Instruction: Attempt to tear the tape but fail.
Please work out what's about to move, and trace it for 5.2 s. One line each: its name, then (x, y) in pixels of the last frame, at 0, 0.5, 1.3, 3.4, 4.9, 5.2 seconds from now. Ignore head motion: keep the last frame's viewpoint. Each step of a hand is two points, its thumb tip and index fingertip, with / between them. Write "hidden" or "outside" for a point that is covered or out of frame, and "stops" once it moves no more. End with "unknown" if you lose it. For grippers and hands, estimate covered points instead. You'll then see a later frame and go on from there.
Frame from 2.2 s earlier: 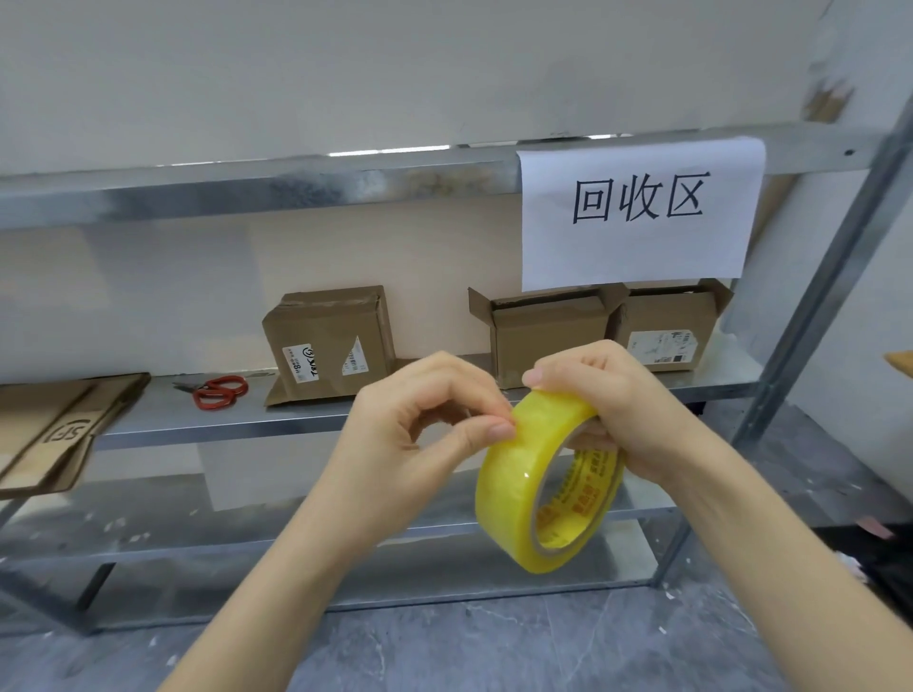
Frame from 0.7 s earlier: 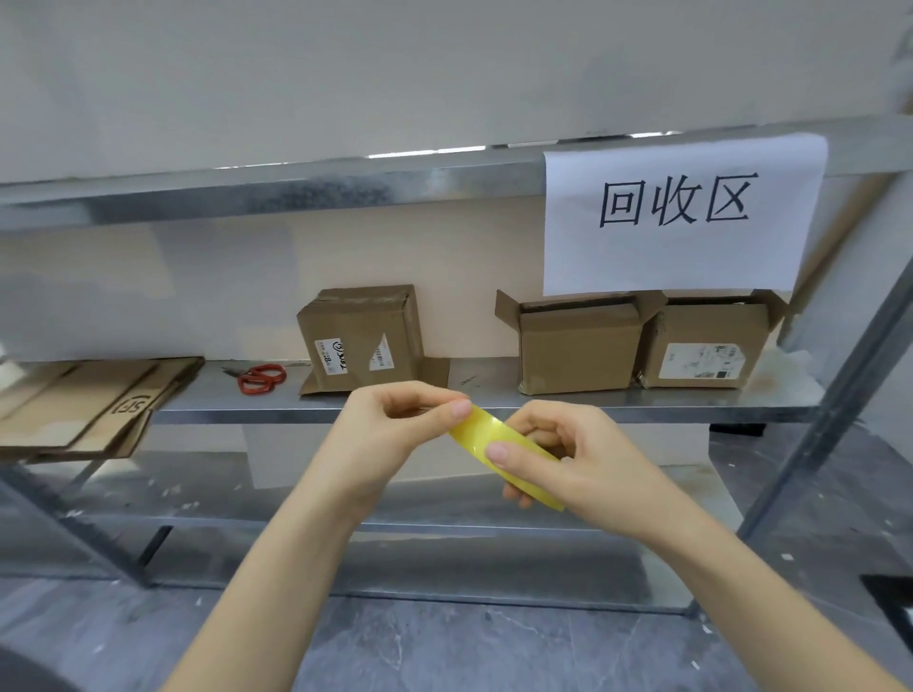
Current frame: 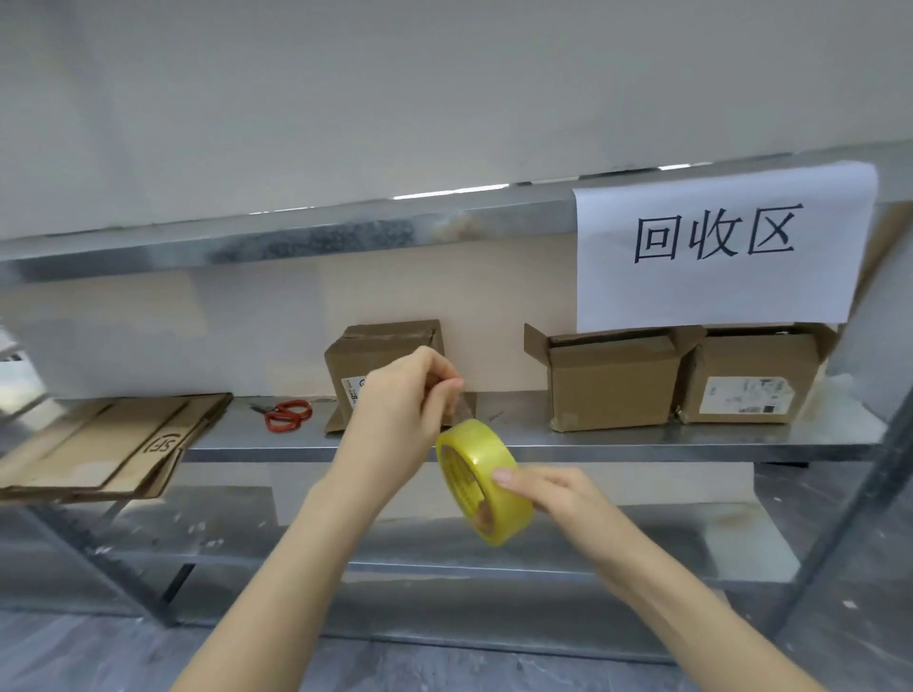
yellow tape roll: (482, 481) (441, 479) (410, 399) (410, 375) (411, 387) (410, 390)
left hand: (454, 377)/(453, 387) (363, 282)/(362, 289) (394, 286)/(393, 291) (441, 312)/(444, 319) (446, 328)/(442, 326) (443, 323)/(446, 318)
right hand: (478, 471)/(482, 522) (426, 441)/(439, 476) (386, 346)/(403, 347) (429, 342)/(417, 358) (429, 349)/(419, 362) (426, 348)/(419, 369)

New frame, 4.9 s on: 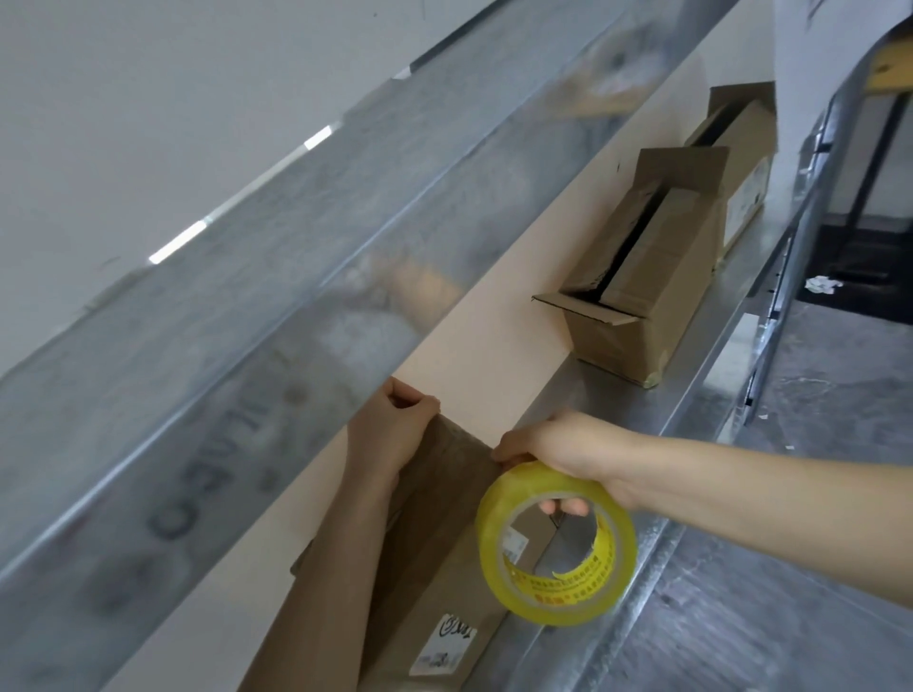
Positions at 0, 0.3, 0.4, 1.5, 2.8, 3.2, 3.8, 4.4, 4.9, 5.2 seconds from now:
yellow tape roll: (555, 542) (567, 549) (565, 540) (552, 475) (586, 466) (639, 492) (672, 436) (619, 386) (676, 351) (787, 350)
taped cardboard box: (442, 564) (442, 564) (442, 564) (430, 567) (469, 591) (474, 587) (502, 538) (507, 527) (489, 547) (489, 547)
left hand: (436, 399)/(426, 402) (424, 396)/(433, 385) (425, 391)/(442, 380) (464, 421)/(461, 429) (445, 413)/(439, 422) (329, 497)/(336, 519) (295, 520)/(282, 565) (426, 476)/(363, 529) (619, 347)/(595, 339) (789, 348)/(790, 341)
right hand: (490, 453)/(513, 489) (494, 456)/(528, 499) (490, 454)/(516, 490) (471, 426)/(487, 449) (473, 435)/(508, 438) (502, 488)/(527, 485) (559, 418)/(547, 417) (518, 353)/(525, 363) (566, 252)/(585, 282) (626, 229)/(651, 280)

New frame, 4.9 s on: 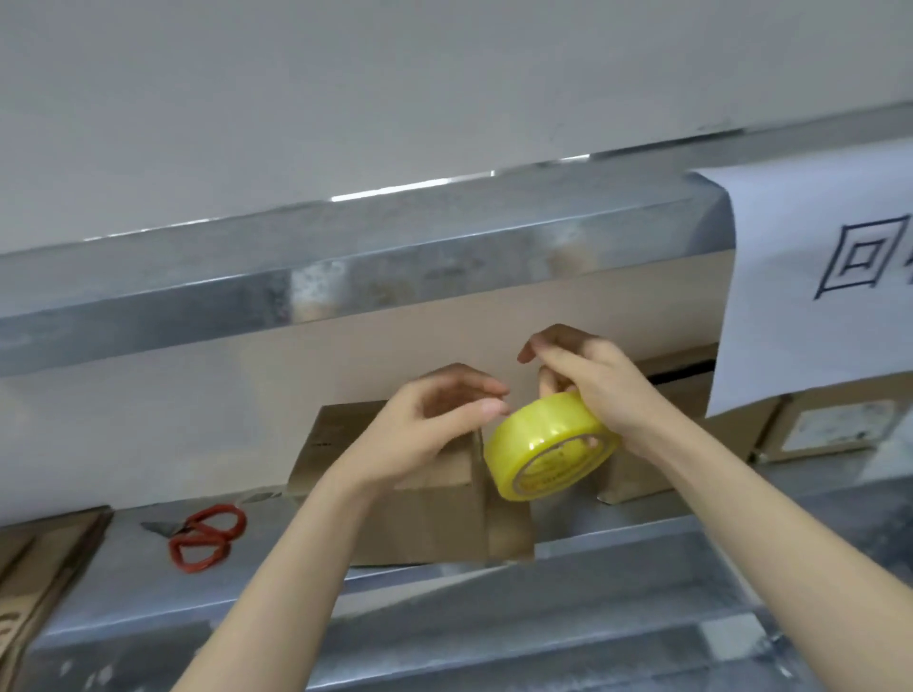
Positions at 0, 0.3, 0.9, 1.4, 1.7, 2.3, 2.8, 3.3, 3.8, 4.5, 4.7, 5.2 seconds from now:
yellow tape roll: (551, 447) (565, 475) (416, 608) outside outside outside outside outside outside outside outside outside
left hand: (502, 410)/(506, 399) (548, 466)/(559, 466) (437, 496)/(417, 530) (462, 691)/(519, 651) outside outside outside/(720, 558) outside/(751, 630) outside/(643, 512) outside outside outside
right hand: (530, 336)/(524, 361) (541, 340)/(535, 381) (411, 551)/(442, 640) (526, 667)/outside outside (761, 587)/(794, 661) (732, 656)/outside outside (654, 689)/(618, 596) (870, 623)/outside outside outside

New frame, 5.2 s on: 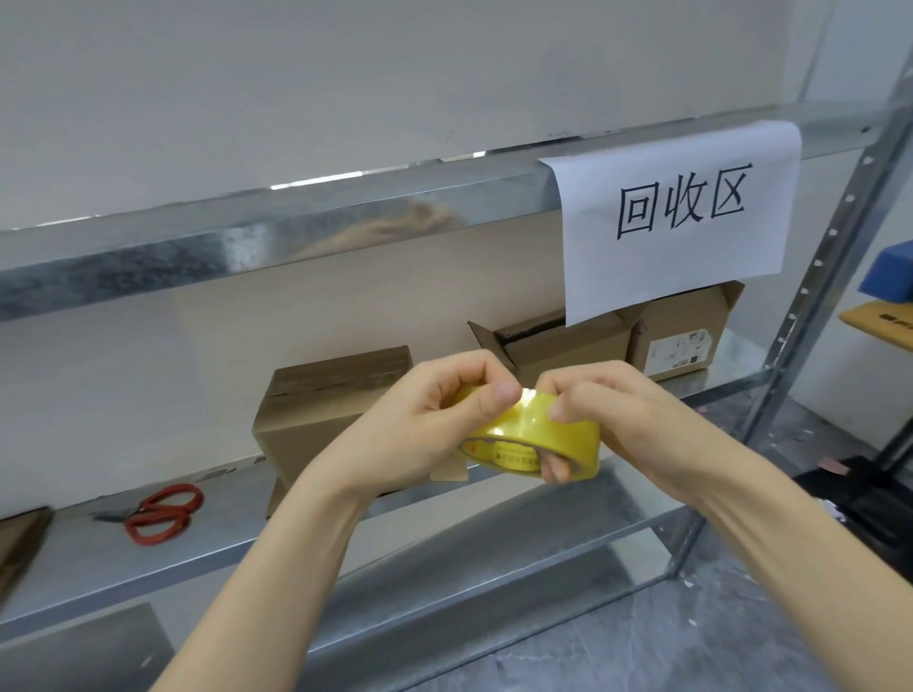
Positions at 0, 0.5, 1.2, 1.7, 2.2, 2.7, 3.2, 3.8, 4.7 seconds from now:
yellow tape roll: (528, 434) (512, 438) (477, 467) (490, 474) (506, 454) (513, 459) (541, 449) (553, 457) (585, 454)
left hand: (524, 389)/(514, 419) (473, 347)/(480, 417) (422, 301)/(436, 446) (490, 344)/(456, 447) (504, 352)/(475, 427) (494, 338)/(490, 425) (552, 370)/(506, 416) (537, 366)/(513, 416) (623, 340)/(559, 414)
right hand: (541, 416)/(551, 448) (536, 426)/(543, 457) (510, 474)/(476, 496) (519, 466)/(503, 503) (517, 433)/(544, 494) (548, 485)/(493, 475) (561, 430)/(565, 471) (572, 447)/(554, 460) (595, 434)/(591, 471)

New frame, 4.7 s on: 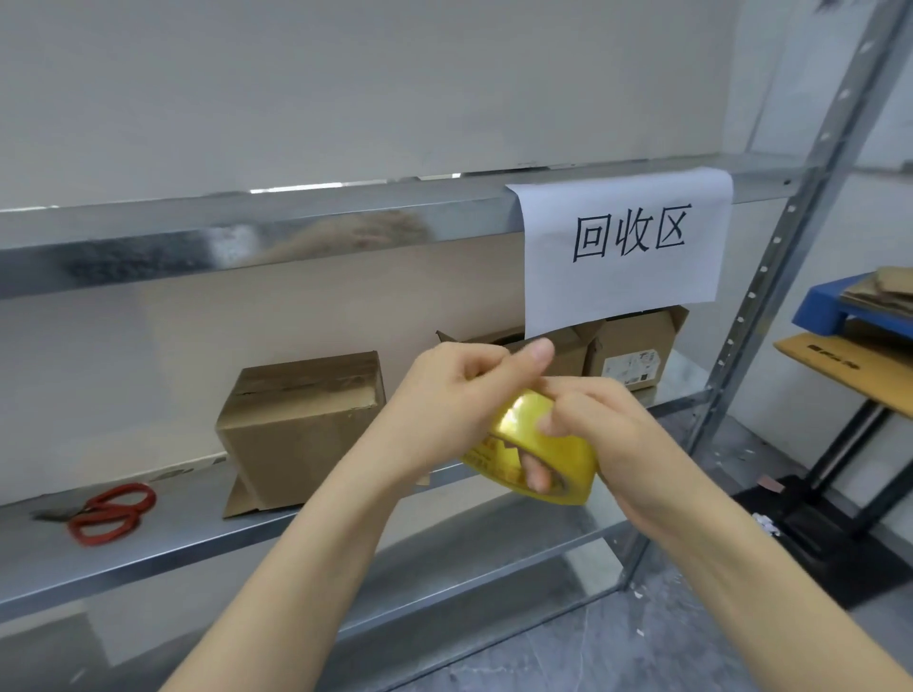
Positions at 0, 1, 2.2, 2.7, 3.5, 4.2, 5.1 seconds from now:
yellow tape roll: (528, 445) (550, 409) (592, 400) (588, 455) (491, 504) (474, 665) outside
left hand: (561, 346)/(509, 412) (535, 331)/(507, 378) (573, 316)/(604, 384) (563, 376)/(563, 433) (466, 399)/(454, 489) (419, 529)/(425, 636) (600, 671)/outside
right hand: (536, 427)/(533, 461) (561, 395)/(571, 424) (632, 384)/(604, 420) (606, 438)/(603, 475) (524, 483)/(489, 530) (517, 645)/(478, 691) outside

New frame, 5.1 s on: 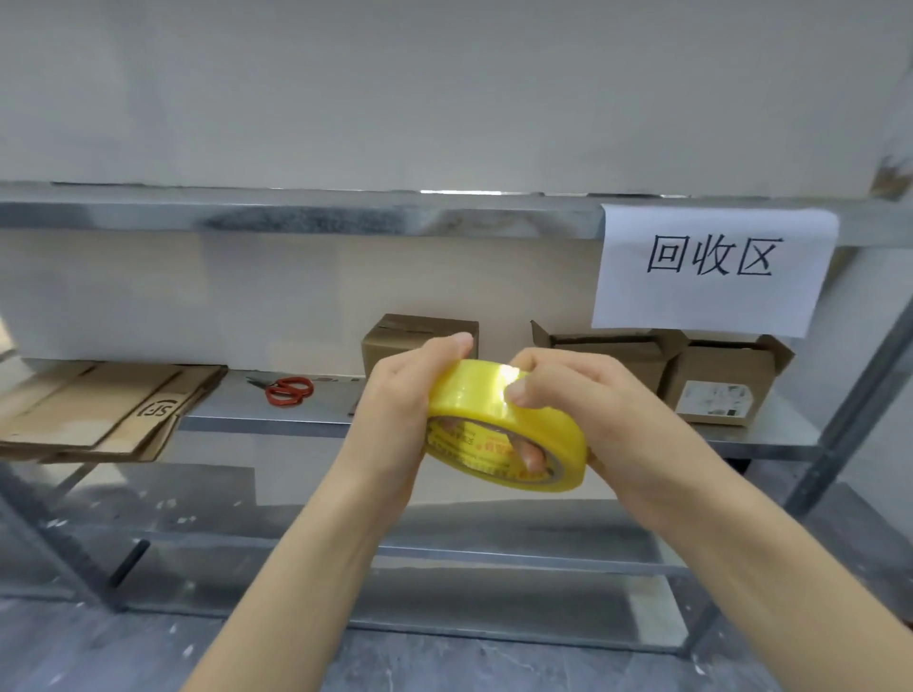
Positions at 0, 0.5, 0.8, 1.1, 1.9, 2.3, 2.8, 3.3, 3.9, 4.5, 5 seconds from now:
yellow tape roll: (504, 425) (593, 428) (599, 432) (602, 440) (625, 453) (631, 456) (684, 482) (701, 505) (745, 519) (770, 482) (712, 421)
left hand: (484, 345)/(461, 383) (552, 331)/(527, 387) (565, 345)/(550, 397) (581, 351)/(554, 414) (618, 385)/(581, 425) (609, 382)/(563, 420) (676, 459)/(606, 461) (692, 491)/(633, 486) (750, 529)/(687, 513) (789, 456)/(787, 469) (708, 396)/(715, 352)
right hand: (507, 397)/(517, 430) (599, 419)/(604, 437) (629, 428)/(618, 441) (621, 428)/(626, 455) (651, 444)/(634, 468) (664, 452)/(632, 473) (717, 463)/(726, 497) (696, 470)/(732, 512) (742, 373)/(791, 504) (755, 340)/(781, 435) (734, 354)/(707, 401)

